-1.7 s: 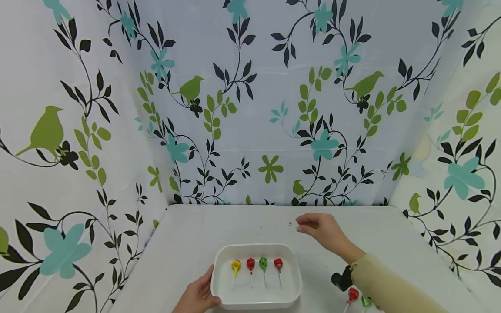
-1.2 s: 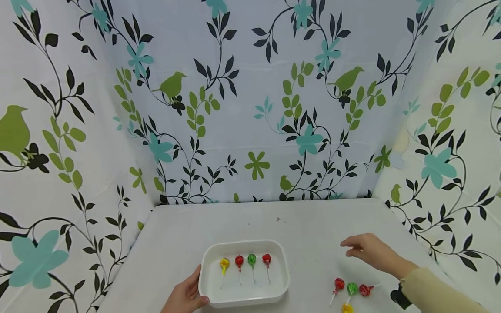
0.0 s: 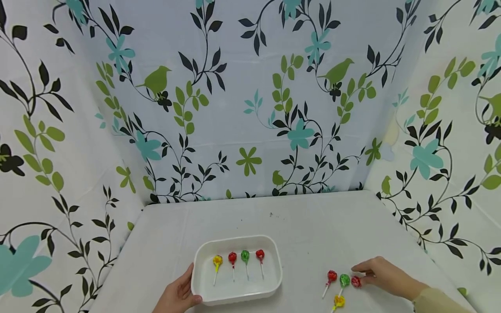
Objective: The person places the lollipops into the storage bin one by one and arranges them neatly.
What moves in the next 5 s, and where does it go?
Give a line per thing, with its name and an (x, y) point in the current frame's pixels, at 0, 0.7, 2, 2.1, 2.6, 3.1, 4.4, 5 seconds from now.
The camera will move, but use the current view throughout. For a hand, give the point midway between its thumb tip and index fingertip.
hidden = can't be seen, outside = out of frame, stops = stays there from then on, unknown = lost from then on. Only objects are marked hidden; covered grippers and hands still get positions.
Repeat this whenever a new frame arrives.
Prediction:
red lollipop: (356, 282) (356, 281) (328, 250) (316, 248) (265, 249) (229, 261) (205, 270) (211, 269)
right hand: (350, 278) (350, 281) (323, 246) (310, 245) (260, 246) (223, 258) (199, 266) (203, 263)

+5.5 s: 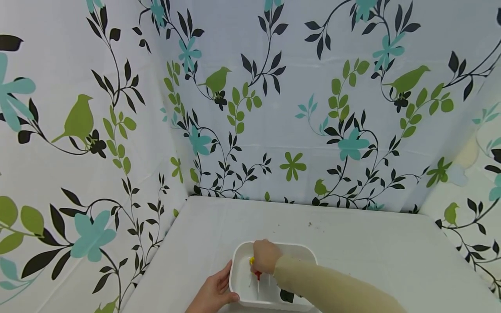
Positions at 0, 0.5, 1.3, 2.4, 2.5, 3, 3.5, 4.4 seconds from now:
right hand: (251, 266) (250, 265) (250, 266) (254, 260) (258, 255) (346, 237) (416, 281) (386, 300)

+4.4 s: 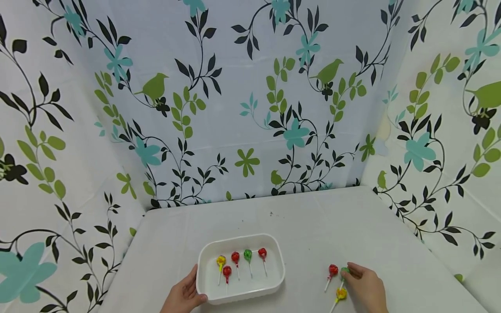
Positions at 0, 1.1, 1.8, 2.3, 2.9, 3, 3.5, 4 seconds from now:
green lollipop: (344, 273) (346, 261) (266, 248) (242, 256) (238, 266) (237, 266) (238, 269) (240, 270)
right hand: (338, 267) (342, 254) (260, 243) (233, 253) (229, 263) stops

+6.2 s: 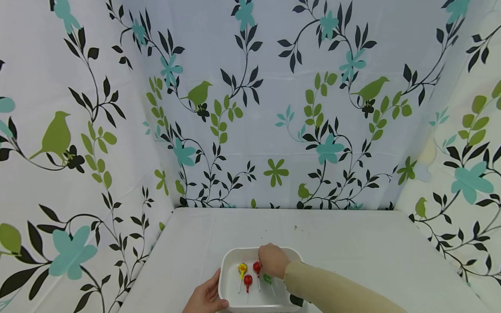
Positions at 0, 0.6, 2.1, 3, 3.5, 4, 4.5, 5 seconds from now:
yellow lollipop: hidden hidden outside outside (357, 285) (326, 268) (295, 259) (282, 268)
right hand: (256, 268) (291, 238) outside (365, 309) (352, 279) (320, 264) (288, 258) (275, 266)

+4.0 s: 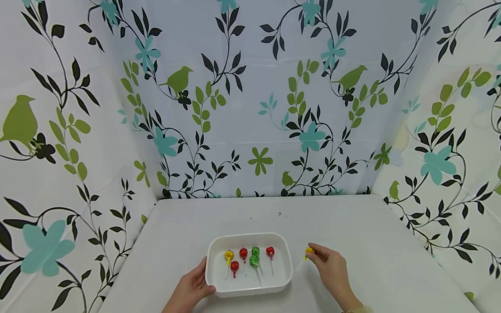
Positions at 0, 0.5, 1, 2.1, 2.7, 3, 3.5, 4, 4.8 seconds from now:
yellow lollipop: (309, 252) (280, 246) (268, 255) (264, 266) (264, 268) (263, 269) (261, 265) stops
right hand: (303, 249) (273, 245) (260, 253) (257, 259) (258, 260) (259, 260) (259, 258) (257, 259) (257, 254)

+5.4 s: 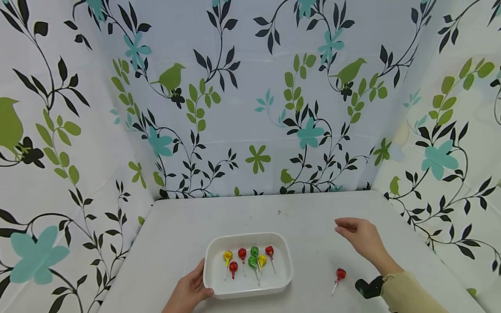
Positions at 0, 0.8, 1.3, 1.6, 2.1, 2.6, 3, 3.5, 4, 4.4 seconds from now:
red lollipop: (341, 275) (341, 275) (340, 274) (340, 274) (333, 256) (299, 243) (272, 248) (274, 256) (275, 263) (275, 267)
right hand: (330, 225) (345, 264) (334, 269) (334, 269) (328, 253) (294, 240) (267, 246) (268, 249) (266, 254) (262, 254)

